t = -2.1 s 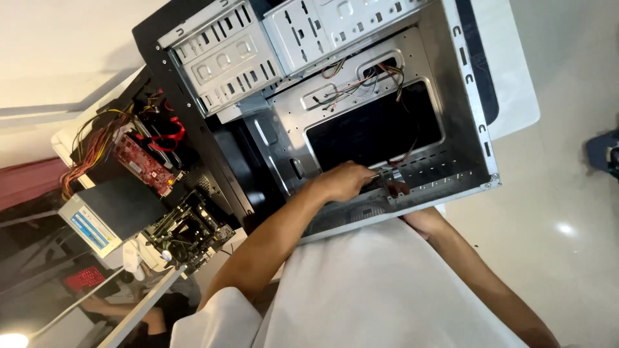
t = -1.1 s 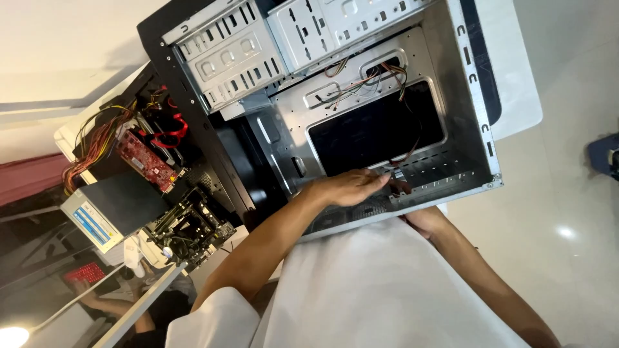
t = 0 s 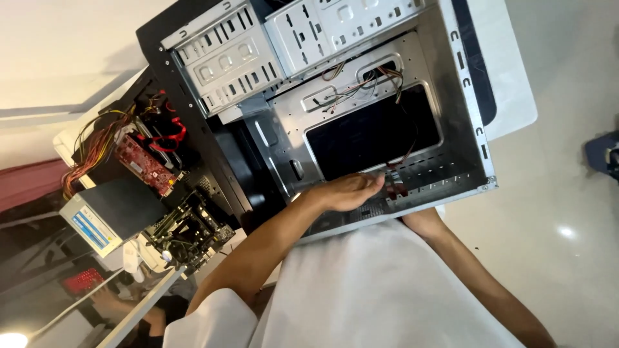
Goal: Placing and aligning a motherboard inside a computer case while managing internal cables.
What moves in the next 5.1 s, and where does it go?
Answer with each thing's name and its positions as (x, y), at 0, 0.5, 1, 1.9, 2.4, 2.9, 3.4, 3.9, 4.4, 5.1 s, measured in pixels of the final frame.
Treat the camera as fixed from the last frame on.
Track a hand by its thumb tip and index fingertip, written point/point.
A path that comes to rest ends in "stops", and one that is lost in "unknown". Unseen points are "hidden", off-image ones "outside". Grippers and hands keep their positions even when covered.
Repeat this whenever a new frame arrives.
left hand: (386, 171)/(381, 195) (379, 167)/(377, 186) (375, 236)/(370, 182) (356, 236)/(357, 186) (345, 242)/(339, 189) (334, 245)/(329, 201) (325, 254)/(314, 202) (320, 252)/(316, 209) (322, 243)/(301, 200) (314, 245)/(268, 216)
right hand: (377, 182)/(378, 177) (380, 185)/(380, 180) (376, 186)/(377, 182) (377, 196)/(383, 192) (366, 194)/(375, 185) (379, 194)/(385, 187) (376, 190)/(383, 180) (382, 197)/(385, 185) (387, 250)/(384, 250) (293, 231)/(316, 221)

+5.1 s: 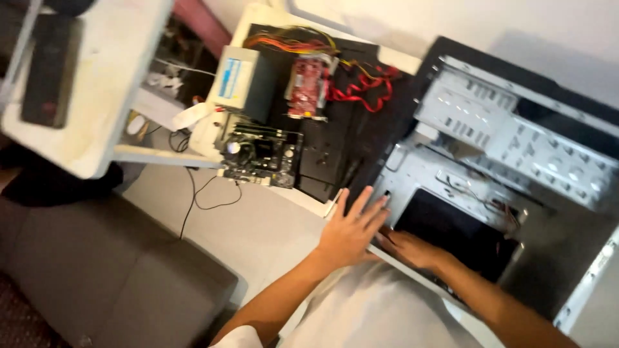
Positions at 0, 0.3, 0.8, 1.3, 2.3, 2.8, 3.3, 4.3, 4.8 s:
left hand: (391, 262)/(388, 212) (386, 260)/(389, 211) (387, 253)/(391, 206) (392, 243)/(392, 199) (385, 223)/(386, 189) (388, 224)/(389, 188) (373, 253)/(355, 179) (371, 251)/(357, 177) (370, 246)/(354, 176)
right hand: (374, 237)/(388, 248) (378, 231)/(385, 244) (383, 227)/(385, 239) (384, 224)/(388, 235) (383, 212)/(379, 225) (387, 212)/(387, 226) (399, 232)/(389, 226) (373, 225)/(377, 224) (403, 233)/(399, 229)

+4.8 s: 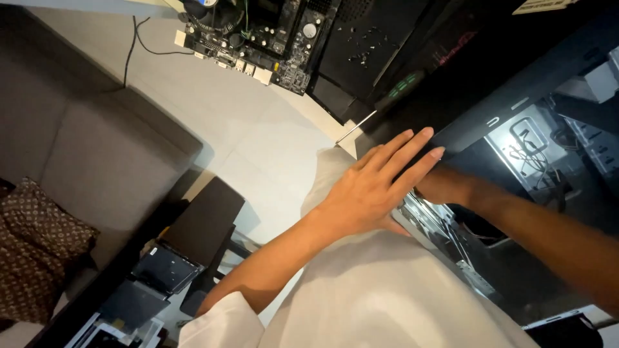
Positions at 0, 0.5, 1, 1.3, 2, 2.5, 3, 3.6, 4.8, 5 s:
left hand: (407, 230)/(442, 152) (404, 230)/(441, 152) (415, 237)/(449, 155) (416, 237)/(445, 157) (397, 226)/(447, 166) (414, 231)/(449, 178) (413, 247)/(447, 178) (420, 243)/(448, 180) (413, 234)/(445, 174) (408, 230)/(446, 177)
right hand: (420, 175)/(414, 165) (426, 192)/(417, 179) (446, 209)/(435, 191) (452, 224)/(445, 204) (450, 223)/(443, 225) (446, 218)/(450, 233) (451, 223)/(446, 232) (459, 213)/(448, 212) (459, 236)/(456, 243) (463, 240)/(455, 246)

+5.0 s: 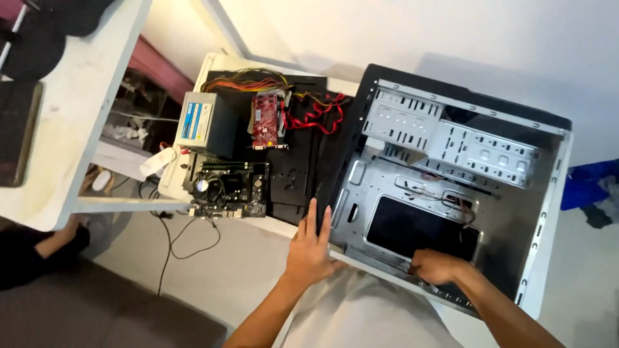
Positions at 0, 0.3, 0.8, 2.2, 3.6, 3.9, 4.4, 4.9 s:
left hand: (349, 263)/(329, 208) (350, 264)/(329, 209) (355, 264)/(329, 208) (343, 249)/(330, 206) (353, 271)/(330, 210) (353, 268)/(330, 210) (348, 259)/(330, 206) (340, 259)/(331, 203)
right hand: (422, 272)/(422, 281) (422, 270)/(426, 280) (422, 268)/(428, 277) (421, 268)/(419, 277) (356, 256)/(354, 261) (361, 249)/(358, 254) (363, 247)/(362, 254) (379, 222)/(371, 221)

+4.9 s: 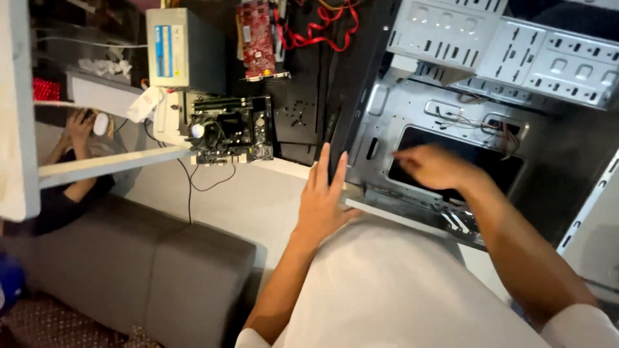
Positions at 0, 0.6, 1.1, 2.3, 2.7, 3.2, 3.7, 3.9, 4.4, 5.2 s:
bundle of thin multicolored case wires: (491, 129) (499, 137) (497, 140) (495, 125) (490, 121) stops
left hand: (358, 211)/(346, 155) (307, 259)/(309, 238) (303, 250)/(304, 250) (302, 215)/(304, 217) (321, 195)/(314, 190) (316, 202)/(309, 191) (296, 250)/(288, 206) (293, 241)/(290, 205) (184, 172)/(203, 168) (198, 145)/(211, 167)
right hand: (402, 165)/(393, 162) (492, 167)/(489, 165) (474, 210)/(468, 211) (502, 115)/(504, 115) (503, 105)/(501, 109) (503, 107)/(501, 121) (497, 110)/(498, 123) (499, 109)/(497, 123) (505, 108)/(510, 118) (506, 121)/(503, 125)

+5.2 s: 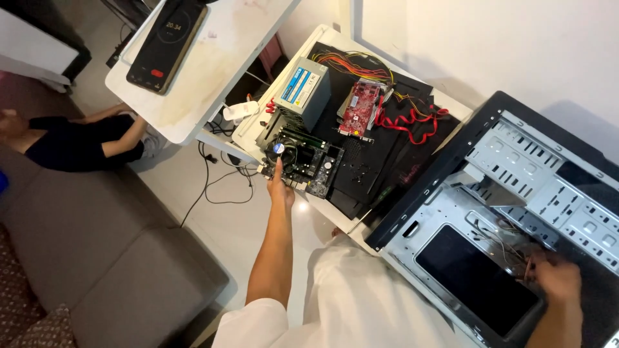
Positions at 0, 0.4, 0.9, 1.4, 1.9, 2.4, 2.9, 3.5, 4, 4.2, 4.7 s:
black motherboard with CPU fan: (302, 161) (303, 166) (319, 176) (415, 177) (472, 210) (516, 244) (525, 270) (500, 246) (481, 247) (476, 247) (476, 252)
left hand: (282, 159)/(271, 182) (281, 163)/(279, 177) (283, 177)/(283, 174) (359, 167)/(367, 168) (426, 204)/(417, 189) (424, 190)/(464, 209) (466, 184)/(478, 195) (507, 192)/(467, 195) (496, 205)/(451, 206) (497, 213)/(450, 204) (504, 215)/(453, 211)
right hand: (537, 256)/(533, 259) (542, 249)/(539, 260) (545, 255)/(545, 274) (511, 261)/(490, 229) (504, 260)/(510, 251) (559, 279)/(550, 270) (589, 298)/(589, 286) (544, 260)/(541, 271) (511, 261)/(509, 281) (507, 261)/(503, 275) (508, 262)/(500, 279)

